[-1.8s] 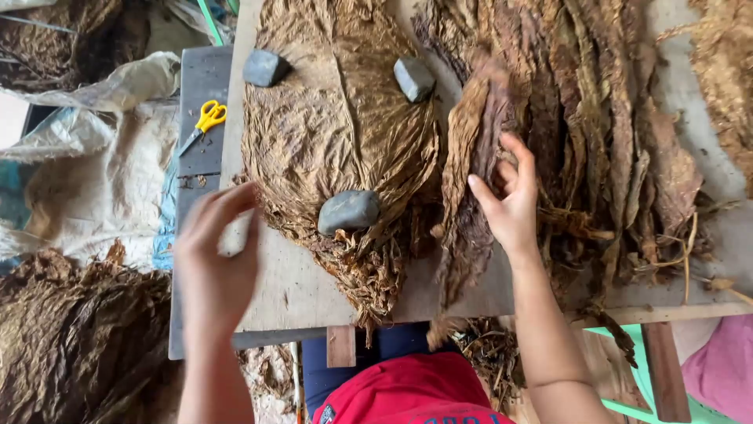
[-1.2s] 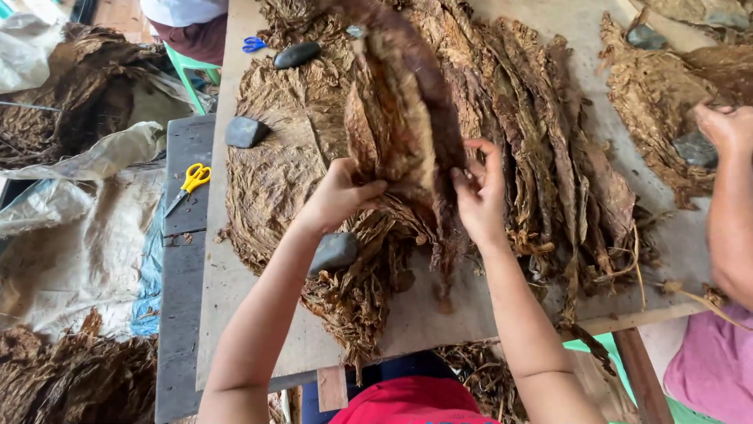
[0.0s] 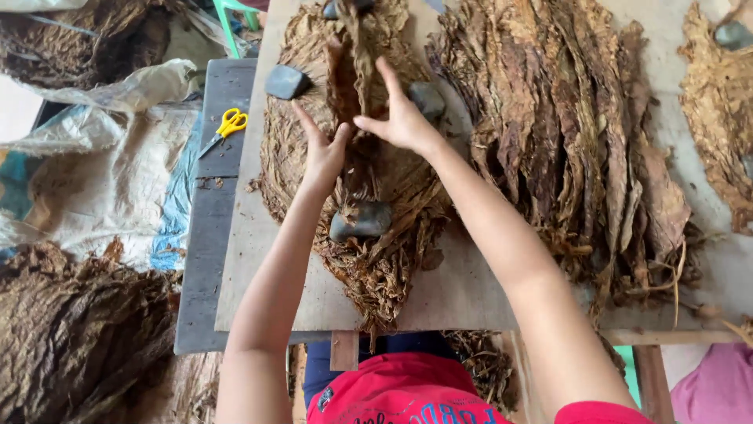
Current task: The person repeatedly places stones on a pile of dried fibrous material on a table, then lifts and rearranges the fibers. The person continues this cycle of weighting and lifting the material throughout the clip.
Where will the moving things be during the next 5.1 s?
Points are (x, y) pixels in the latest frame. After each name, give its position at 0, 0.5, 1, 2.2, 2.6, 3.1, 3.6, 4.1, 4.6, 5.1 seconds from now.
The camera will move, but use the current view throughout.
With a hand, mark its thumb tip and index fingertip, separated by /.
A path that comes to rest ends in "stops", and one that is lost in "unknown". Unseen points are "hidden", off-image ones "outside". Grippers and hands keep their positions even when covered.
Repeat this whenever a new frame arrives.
large reddish-brown tobacco leaf: (356, 100) (367, 102) (376, 119) (379, 144) (379, 149) (369, 130) (394, 104) (383, 131) (395, 130) (380, 119)
large rounded gray stone: (360, 220) (360, 220) (360, 220) (360, 220) (360, 220) (364, 229) (414, 150) (403, 190) (392, 222) (392, 208)
left hand: (348, 122)/(292, 101) (364, 146)/(325, 120) (360, 168)/(369, 138) (357, 176)/(350, 161) (359, 180)/(335, 152) (354, 175)/(322, 145) (431, 208)/(392, 142) (397, 235)/(362, 168) (344, 223)/(361, 187) (369, 104)/(350, 96)
right hand: (353, 121)/(379, 56) (391, 160)/(405, 110) (401, 154)/(414, 134) (439, 231)/(419, 219) (444, 223)/(436, 219) (361, 246)/(385, 215) (448, 158)/(409, 158) (408, 195)/(400, 174) (398, 244)/(393, 203) (400, 171)/(383, 147)

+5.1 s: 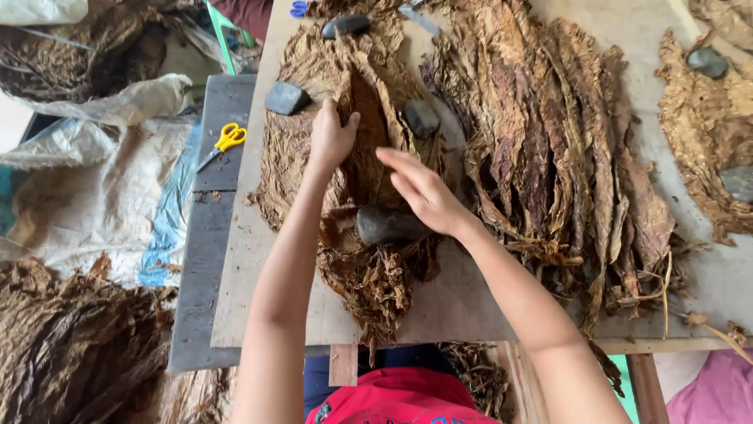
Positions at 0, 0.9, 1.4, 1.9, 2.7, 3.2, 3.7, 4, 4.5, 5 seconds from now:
large reddish-brown tobacco leaf: (371, 130) (354, 146) (350, 153) (339, 141) (330, 136) (331, 144) (332, 146) (340, 137) (349, 148) (361, 90)
blocky blue-gray stone: (286, 99) (286, 99) (286, 99) (286, 99) (286, 99) (285, 84) (284, 80) (273, 59) (305, 129) (305, 129)
left hand: (360, 114)/(341, 107) (305, 179)/(306, 155) (324, 215)/(292, 151) (305, 109)/(286, 127) (306, 157)/(278, 113) (299, 183)/(286, 123) (297, 186)/(284, 125) (298, 187)/(284, 128) (302, 178)/(283, 115) (374, 104)/(367, 84)
right hand: (390, 178)/(373, 155) (329, 135)/(337, 110) (331, 141)/(340, 114) (344, 142)/(324, 111) (323, 176)/(318, 112) (291, 96)/(303, 79) (281, 98)/(292, 63) (271, 67)/(265, 45) (300, 112)/(300, 70) (378, 73)/(390, 64)

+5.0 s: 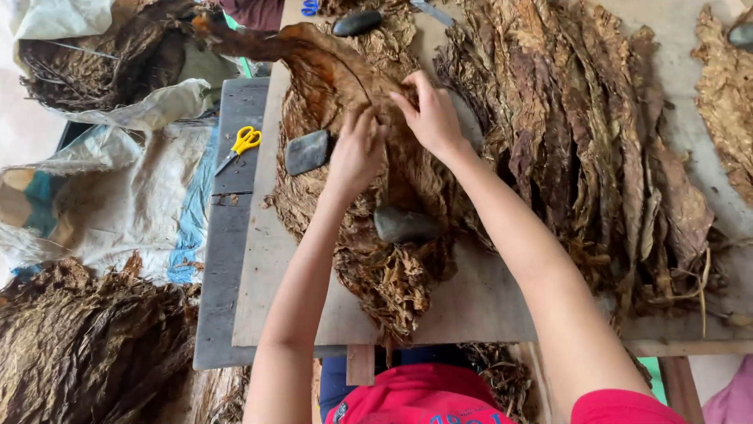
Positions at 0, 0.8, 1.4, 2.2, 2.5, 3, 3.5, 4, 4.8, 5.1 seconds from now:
large reddish-brown tobacco leaf: (371, 112) (385, 129) (426, 154) (424, 138) (400, 140) (379, 133) (395, 140) (399, 126) (390, 129) (392, 119)
angular greenish-gray stone: (436, 121) (436, 121) (452, 86) (391, 142) (386, 146) (456, 152) stops
left hand: (385, 128)/(377, 105) (426, 86)/(432, 75) (449, 112)/(443, 69) (398, 165)/(385, 120) (403, 164)/(379, 123) (456, 182)/(472, 142) (344, 96)/(312, 77) (322, 61)/(313, 69) (356, 8)/(350, 15) (340, 28)/(335, 34)
right hand: (389, 94)/(401, 83) (393, 152)/(399, 150) (437, 128)/(425, 125) (453, 123)/(448, 129) (468, 116)/(472, 114) (471, 129)/(470, 132) (424, 70)/(421, 66) (450, 54)/(447, 62) (376, 29)/(385, 30) (394, 38)/(398, 41)

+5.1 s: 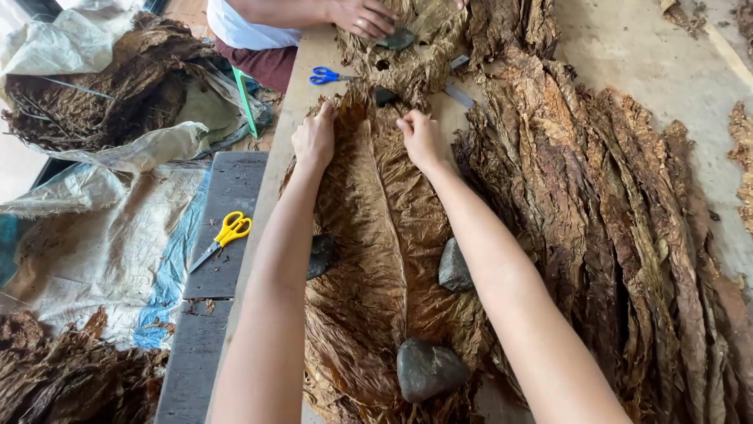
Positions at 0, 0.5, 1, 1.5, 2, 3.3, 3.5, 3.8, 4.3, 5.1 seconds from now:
large reddish-brown tobacco leaf: (386, 218) (386, 223) (386, 228) (389, 219) (384, 235) (401, 241) stops
dark oblong stone: (386, 95) (386, 95) (382, 99) (345, 86) (394, 149) (365, 116) stops
left hand: (337, 110)/(332, 114) (343, 98)/(343, 95) (364, 90)/(364, 95) (331, 74)/(324, 91) (388, 163)/(387, 142) (370, 171)/(367, 144) (351, 180)/(340, 155) (335, 203)/(324, 178) (289, 230)/(294, 201) (293, 232)/(294, 204)
right hand: (394, 122)/(398, 124) (387, 132)/(398, 138) (388, 132)/(397, 138) (393, 132)/(399, 140) (395, 131)/(398, 134) (380, 160)/(387, 134) (380, 158)/(386, 137) (385, 159)/(396, 143) (524, 188)/(528, 186) outside

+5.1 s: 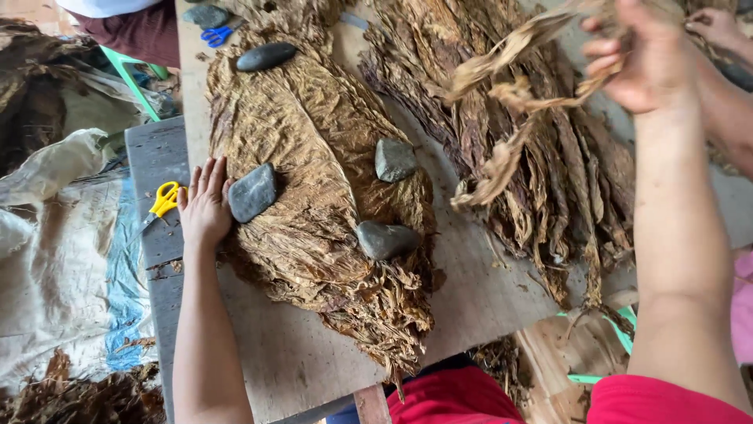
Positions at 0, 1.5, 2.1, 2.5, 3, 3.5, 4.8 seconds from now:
crumpled tan tobacco leaf: (535, 77) (547, 55) (533, 75) (402, 110) (324, 170) (342, 166) (307, 158)
left hand: (230, 179)/(222, 156) (581, 90)/(533, 44) outside (523, 215)/(512, 140) (342, 269)/(324, 229) (309, 210)/(286, 193) (225, 158)/(227, 128)
right hand: (610, 9)/(614, 17) outside (560, 89)/(489, 183) (337, 1)/(328, 23) (289, 87)/(321, 79) (329, 108)/(312, 88) (328, 102)/(334, 90)

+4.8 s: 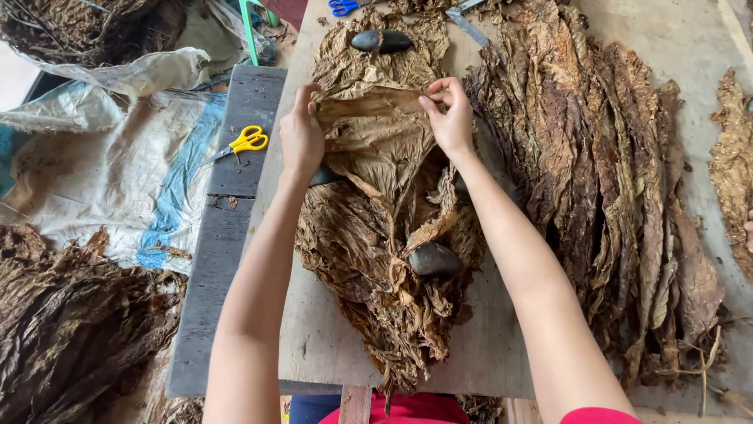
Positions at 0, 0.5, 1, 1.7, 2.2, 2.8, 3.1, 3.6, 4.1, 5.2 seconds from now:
crumpled tan tobacco leaf: (379, 141) (377, 128) (362, 130) (365, 138) (358, 151) (382, 143) (384, 132) (370, 170) (378, 147) (369, 146)
blocky blue-gray stone: (324, 175) (324, 175) (324, 175) (314, 148) (319, 152) (319, 152) (303, 168) (334, 165) (338, 207) (338, 207)
left hand: (308, 114)/(321, 88) (318, 127)/(321, 101) (361, 191)/(363, 189) (347, 139)/(314, 142) (310, 153)/(309, 142) (378, 180)/(390, 156) (370, 184)/(381, 176) (334, 185)/(331, 137) (332, 135)/(319, 131) (324, 10)/(308, 31)
right hand: (419, 97)/(430, 88) (407, 81)/(415, 64) (366, 151)/(363, 130) (350, 179)/(363, 134) (360, 197)/(370, 133) (313, 144)/(305, 125) (326, 178)/(313, 153) (335, 153)/(331, 133) (368, 89)/(374, 80) (409, 102)/(386, 78)

